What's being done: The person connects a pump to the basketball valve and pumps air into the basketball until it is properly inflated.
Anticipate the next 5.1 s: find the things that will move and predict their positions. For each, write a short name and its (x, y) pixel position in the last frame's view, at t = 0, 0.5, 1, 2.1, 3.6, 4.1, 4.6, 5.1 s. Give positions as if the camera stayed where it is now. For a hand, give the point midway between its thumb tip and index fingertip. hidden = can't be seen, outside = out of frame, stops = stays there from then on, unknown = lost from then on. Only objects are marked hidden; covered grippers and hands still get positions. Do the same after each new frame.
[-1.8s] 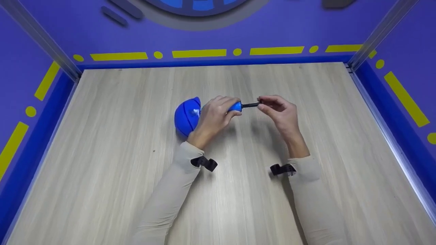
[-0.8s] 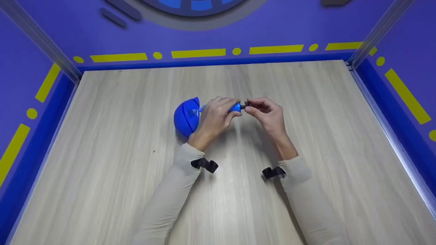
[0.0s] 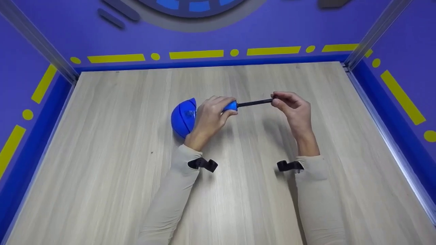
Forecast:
right hand: (275, 100) (254, 107) (271, 103) (266, 102) (271, 102) (249, 109) (271, 101) (254, 106)

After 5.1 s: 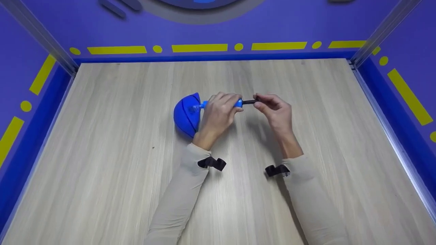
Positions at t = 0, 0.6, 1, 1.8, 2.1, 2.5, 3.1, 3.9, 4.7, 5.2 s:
right hand: (259, 102) (269, 98) (269, 99) (267, 100) (276, 97) (254, 105) (276, 98) (254, 105) (268, 100) (254, 105)

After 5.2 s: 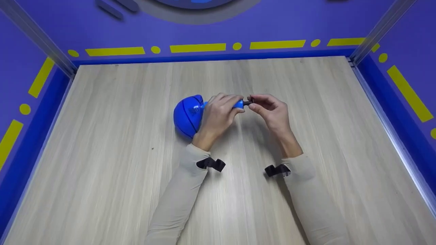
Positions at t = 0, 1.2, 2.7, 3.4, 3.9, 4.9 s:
right hand: (253, 104) (252, 105) (254, 104) (270, 98) (252, 105) (273, 97)

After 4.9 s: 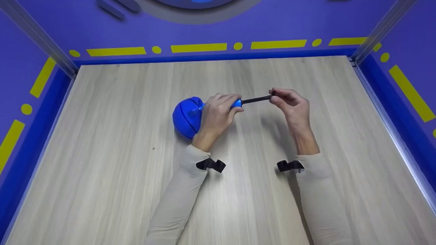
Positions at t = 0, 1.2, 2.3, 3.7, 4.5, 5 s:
right hand: (274, 98) (277, 95) (273, 96) (278, 95) (254, 104) (278, 94)

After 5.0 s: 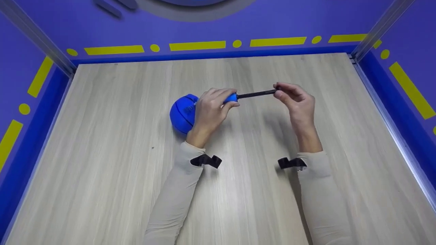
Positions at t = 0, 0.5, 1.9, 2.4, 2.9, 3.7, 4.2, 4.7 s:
right hand: (278, 92) (260, 99) (253, 101) (255, 100) (277, 92) (253, 101) (277, 91) (252, 101)

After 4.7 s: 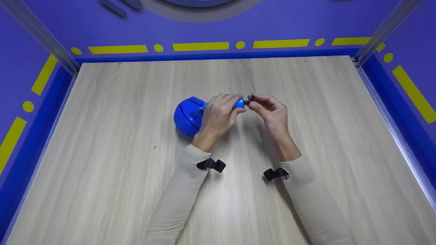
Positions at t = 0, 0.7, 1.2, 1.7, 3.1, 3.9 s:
right hand: (254, 102) (280, 92) (254, 102) (270, 96) (278, 94) (257, 101)

